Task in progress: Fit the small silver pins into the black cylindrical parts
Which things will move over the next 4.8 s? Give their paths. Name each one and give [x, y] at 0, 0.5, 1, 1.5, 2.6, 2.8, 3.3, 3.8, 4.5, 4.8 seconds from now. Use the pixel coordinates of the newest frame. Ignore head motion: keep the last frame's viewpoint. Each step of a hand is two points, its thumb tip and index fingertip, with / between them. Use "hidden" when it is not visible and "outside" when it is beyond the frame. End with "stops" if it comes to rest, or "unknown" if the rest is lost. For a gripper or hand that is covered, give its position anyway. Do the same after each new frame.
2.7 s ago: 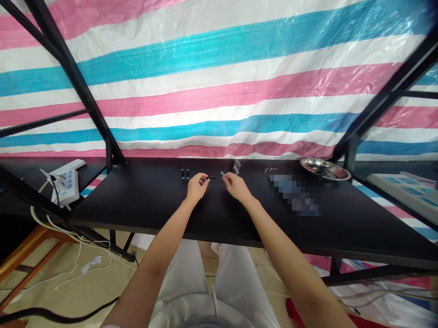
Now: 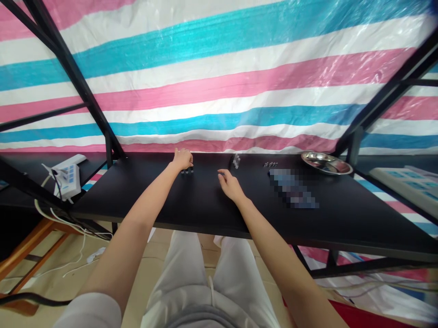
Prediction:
left hand: [192, 166]/[191, 165] [194, 167]/[193, 165] [196, 161]/[194, 161] [224, 170]/[232, 157] [216, 175]/[216, 174] [215, 177]/[215, 176] [211, 175]/[211, 174] [210, 174]/[210, 172] stops
right hand: [220, 176]/[217, 172] [220, 175]/[217, 172] [221, 175]/[217, 172] [228, 176]/[227, 179] [228, 171]/[234, 166] [228, 170]/[234, 165] [227, 172]/[233, 166] [229, 170]/[228, 169] [229, 166]/[230, 169] [228, 167]/[229, 169]

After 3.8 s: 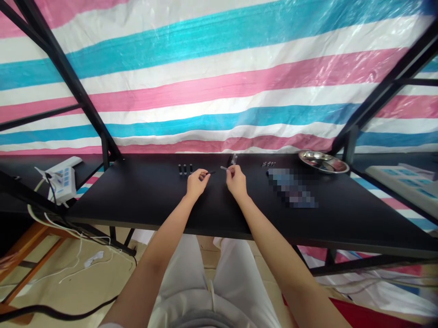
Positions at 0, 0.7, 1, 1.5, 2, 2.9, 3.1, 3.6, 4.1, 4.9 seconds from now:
black cylindrical part: [210, 173] [212, 171] [212, 171] [215, 177] [215, 176] [197, 168] stops
small silver pin: [224, 169] [221, 170] [221, 170] [219, 177] hidden hidden hidden hidden hidden hidden
left hand: [209, 175]/[208, 173] [208, 174]/[207, 172] [209, 173]/[208, 172] [214, 179]/[212, 177] [214, 177]/[214, 174] [194, 163]/[199, 166] [193, 163]/[199, 166] [194, 166]/[199, 167] [212, 163]/[216, 161] [229, 165]/[231, 159]

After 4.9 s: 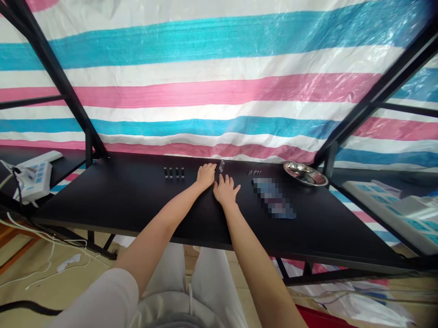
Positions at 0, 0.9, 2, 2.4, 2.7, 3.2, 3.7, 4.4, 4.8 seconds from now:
left hand: [215, 172]/[217, 166] [201, 183]/[201, 181] [195, 182]/[195, 180] [195, 182]/[195, 180] [193, 179]/[193, 178] [197, 181]/[197, 180] [199, 186]/[198, 183] [194, 179]/[193, 175] [173, 170]/[176, 170]
right hand: [216, 182]/[220, 175] [212, 175]/[217, 170] [213, 175]/[216, 178] [214, 174]/[215, 178] [215, 174]/[215, 178] [216, 174]/[216, 178] [207, 178]/[208, 181] [197, 182]/[198, 184] [191, 180]/[192, 180]

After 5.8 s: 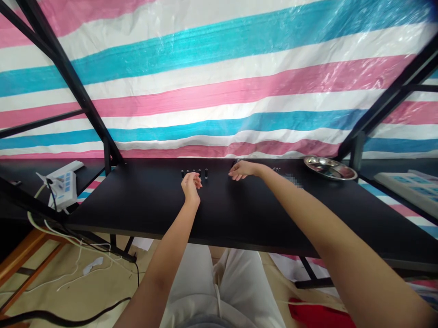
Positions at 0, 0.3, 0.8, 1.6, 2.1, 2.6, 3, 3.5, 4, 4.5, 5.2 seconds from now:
black cylindrical part: [234, 166] [234, 166] [222, 169] [216, 184] [217, 178] [220, 181] [215, 179] [213, 173] stops
small silver pin: [238, 165] [238, 165] [232, 171] [221, 184] [223, 177] [223, 179] hidden hidden hidden hidden hidden
left hand: [195, 174]/[198, 176] [196, 174]/[200, 176] [200, 174]/[204, 177] [217, 186]/[218, 183] [214, 180]/[213, 178] [219, 185]/[219, 183] [208, 175]/[208, 175] [199, 173]/[201, 175] [219, 187]/[220, 182] [224, 195]/[224, 186] unknown
right hand: [227, 176]/[230, 176] [241, 167]/[245, 161] [221, 170]/[220, 169] [219, 185]/[213, 182] [223, 179]/[219, 174] [223, 183]/[218, 175] [213, 182]/[215, 184] [210, 177]/[213, 180] [223, 184]/[224, 178] [228, 189]/[227, 181] [228, 189]/[226, 181]

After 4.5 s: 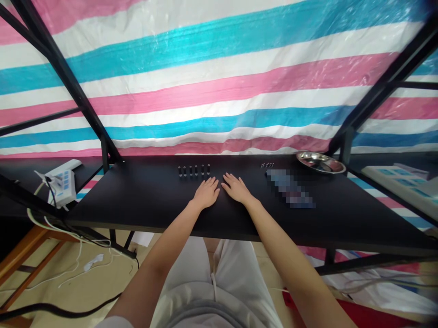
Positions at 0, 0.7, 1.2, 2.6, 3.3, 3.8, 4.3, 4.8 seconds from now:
small silver pin: hidden hidden hidden hidden [214, 171] [212, 174] [233, 156] [231, 155]
right hand: [223, 184]/[222, 176] [223, 184]/[222, 176] [223, 183]/[221, 177] [215, 177]/[212, 176] [217, 176]/[215, 176] [211, 178]/[211, 179] [228, 162]/[228, 162] [227, 159]/[227, 160]

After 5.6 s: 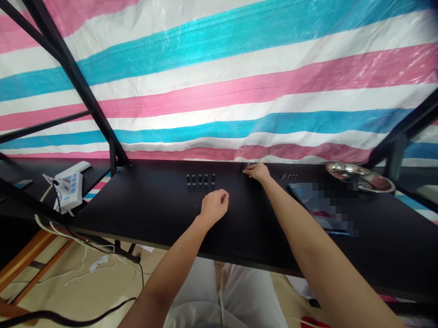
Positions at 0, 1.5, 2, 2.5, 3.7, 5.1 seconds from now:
black cylindrical part: [214, 179] [214, 183] [225, 185] [225, 186] [216, 188] [222, 189]
left hand: [227, 196]/[229, 199] [220, 188]/[214, 179] [220, 188]/[222, 183] [223, 188]/[225, 184] [214, 181]/[216, 198] [222, 191]/[222, 188]
right hand: [244, 171]/[245, 171] [220, 185]/[217, 182] [241, 179]/[236, 177] [236, 179]/[237, 194] [235, 179]/[236, 196] [224, 195]/[227, 196]

